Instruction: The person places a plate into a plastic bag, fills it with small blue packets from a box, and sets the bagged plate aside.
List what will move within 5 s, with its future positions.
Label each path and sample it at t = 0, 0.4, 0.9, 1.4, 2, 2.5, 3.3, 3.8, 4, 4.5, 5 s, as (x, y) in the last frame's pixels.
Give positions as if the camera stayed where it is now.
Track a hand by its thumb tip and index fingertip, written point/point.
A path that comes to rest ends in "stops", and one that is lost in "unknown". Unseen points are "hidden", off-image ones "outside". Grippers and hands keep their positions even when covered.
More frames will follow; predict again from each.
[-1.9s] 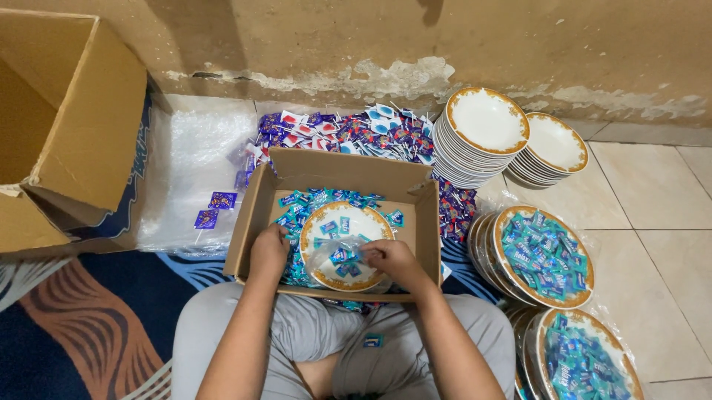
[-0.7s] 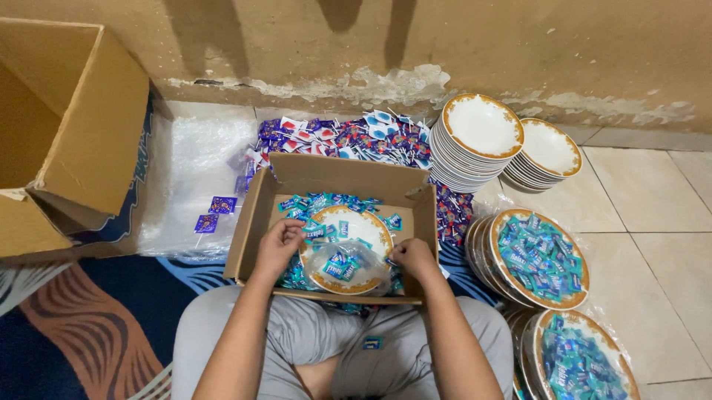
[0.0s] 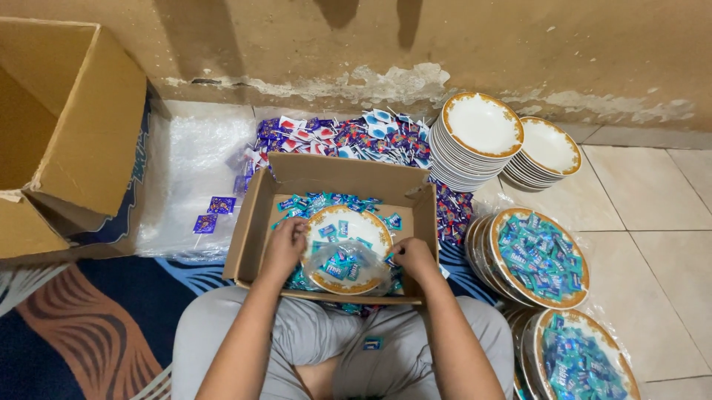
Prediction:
handful of blue packets: (390, 256) (389, 255) (392, 246) (393, 243) (362, 238) hidden hidden hidden hidden hidden hidden
handful of blue packets: hidden hidden (287, 248) (288, 243) (292, 241) (291, 244) (292, 243) (293, 243) (296, 240) (287, 242) (296, 231)
left hand: (303, 235)/(308, 225) (301, 277)/(295, 253) (292, 256)/(283, 242) (292, 248)/(286, 243) (295, 251)/(290, 245) (293, 250)/(289, 244) (295, 250)/(291, 243) (296, 249)/(291, 242) (299, 244)/(293, 242) (292, 247)/(286, 243) (301, 238)/(297, 232)
right hand: (393, 259)/(391, 255) (392, 255)/(391, 253) (396, 245)/(394, 241) (395, 245)/(393, 242) (367, 250)/(367, 251) (374, 246)/(373, 238) (321, 285)/(328, 280) (364, 243)/(365, 250) (383, 241)/(394, 239) (385, 278)/(388, 259) (392, 282)/(389, 275)

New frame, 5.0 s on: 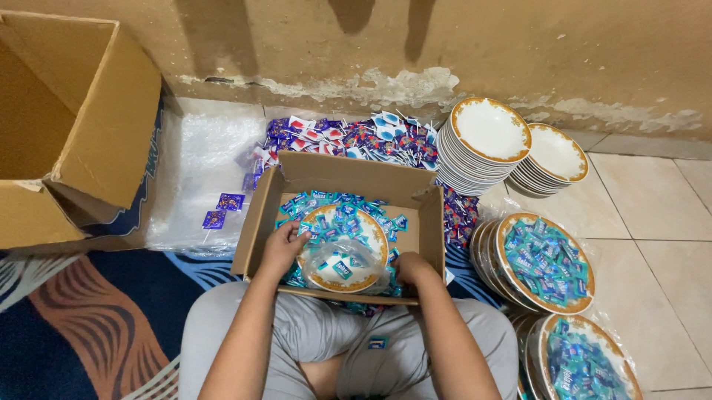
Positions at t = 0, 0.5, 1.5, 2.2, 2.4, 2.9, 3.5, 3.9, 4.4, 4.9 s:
handful of blue packets: (304, 229) (330, 252) hidden hidden hidden hidden hidden hidden hidden hidden
handful of blue packets: (394, 260) (395, 259) (395, 250) (356, 253) hidden hidden hidden hidden hidden hidden
handful of blue packets: hidden hidden hidden hidden hidden hidden (319, 253) (337, 263) hidden hidden
left hand: (309, 236)/(304, 230) (337, 262)/(340, 244) (278, 256)/(279, 259) (282, 256)/(287, 251) (283, 256)/(288, 251) (281, 253)/(280, 248) (318, 252)/(326, 240) (332, 270)/(347, 258) (296, 273)/(293, 259) (289, 260)/(288, 258)
right hand: (398, 283)/(395, 276) (396, 272)/(394, 269) (396, 257)/(394, 248) (361, 255)/(355, 244) (385, 251)/(381, 246) (394, 292)/(390, 284) (397, 260)/(389, 250) (395, 259)/(388, 249) (395, 259)/(388, 247) (400, 254)/(394, 242)

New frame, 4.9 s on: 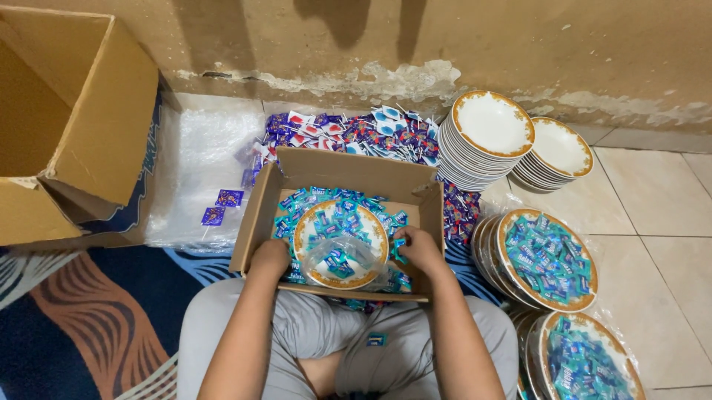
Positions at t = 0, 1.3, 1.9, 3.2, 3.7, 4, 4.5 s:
handful of blue packets: (398, 246) (391, 257) (394, 257) (393, 254) (394, 247) (388, 242) (360, 252)
left hand: (289, 256)/(287, 254) (292, 244)/(283, 247) (299, 234)/(291, 236) (304, 276)/(297, 253) (283, 253)/(288, 251) (288, 256)/(289, 248) (293, 248)/(289, 247)
right hand: (399, 251)/(393, 238) (389, 269)/(390, 256) (395, 269)/(389, 257) (393, 262)/(388, 254) (395, 254)/(390, 244) (387, 250)/(384, 236) (368, 255)/(366, 245)

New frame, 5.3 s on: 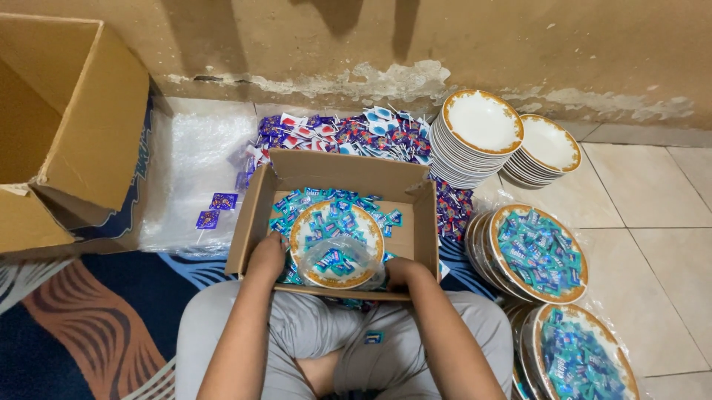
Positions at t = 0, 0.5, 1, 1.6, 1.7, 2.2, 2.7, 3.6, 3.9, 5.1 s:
handful of blue packets: hidden hidden hidden hidden hidden (391, 235) (356, 262) hidden hidden hidden
left hand: (285, 243)/(286, 246) (312, 236)/(314, 225) (339, 257)/(340, 247) (292, 279)/(288, 266) (288, 278)/(285, 269) (285, 283)/(281, 271) (285, 284)/(281, 273) (285, 281)/(285, 273) (287, 278)/(286, 270) (288, 275)/(288, 271)
right hand: (388, 292)/(388, 280) (377, 296)/(382, 283) (373, 288)/(382, 281) (386, 276)/(389, 274) (391, 267)/(392, 266) (394, 240)/(394, 237) (364, 267)/(358, 261) (330, 276)/(326, 274) (383, 233)/(380, 226) (398, 272)/(391, 273)

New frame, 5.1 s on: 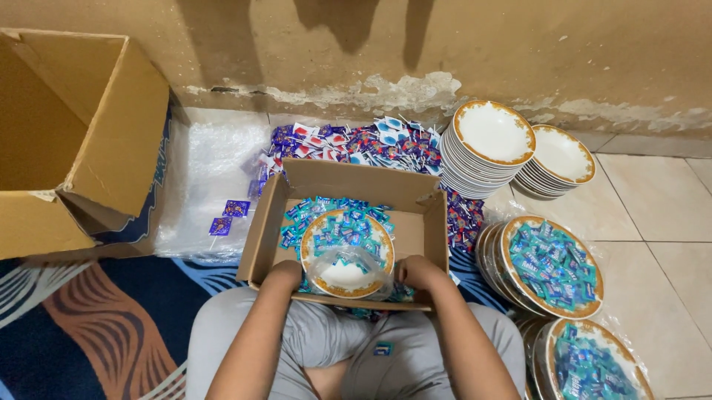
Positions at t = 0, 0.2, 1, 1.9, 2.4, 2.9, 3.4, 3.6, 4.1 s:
handful of blue packets: (398, 274) (400, 274) (400, 268) (399, 265) (395, 259) (370, 259) hidden hidden hidden
left hand: (296, 284)/(296, 280) (295, 277)/(296, 275) (342, 264)/(351, 236) (299, 232)/(297, 233) (301, 234)/(312, 236) (299, 247)/(303, 233) (306, 247)/(310, 228) (307, 247)/(310, 229) (314, 246)/(314, 226)
right hand: (406, 283)/(399, 283) (407, 277)/(400, 271) (407, 272)/(399, 264) (404, 269)/(395, 261) (398, 261)/(390, 251) (378, 259)/(366, 248) (390, 297)/(391, 283) (390, 303)/(389, 289) (400, 275)/(393, 270)

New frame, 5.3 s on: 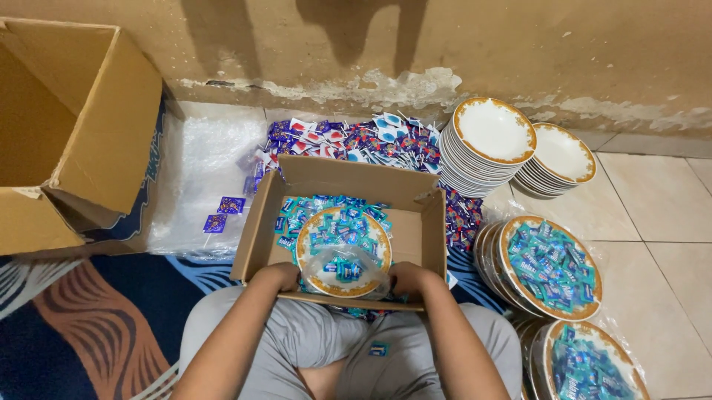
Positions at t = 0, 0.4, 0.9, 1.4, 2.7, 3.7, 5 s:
handful of blue packets: hidden (398, 262) (369, 275) hidden hidden hidden hidden
handful of blue packets: hidden hidden hidden hidden hidden (291, 209) (295, 233)
left hand: (299, 288)/(297, 280) (289, 265)/(289, 266) (293, 256)/(292, 250) (291, 260)/(293, 251) (309, 258)/(312, 251) (293, 221)/(298, 218) (297, 239)/(297, 226)
right hand: (395, 293)/(387, 287) (396, 270)/(392, 264) (370, 282)/(361, 274) (383, 248)/(376, 244) (393, 282)/(395, 275) (398, 277)/(393, 274) (360, 276)/(353, 260)

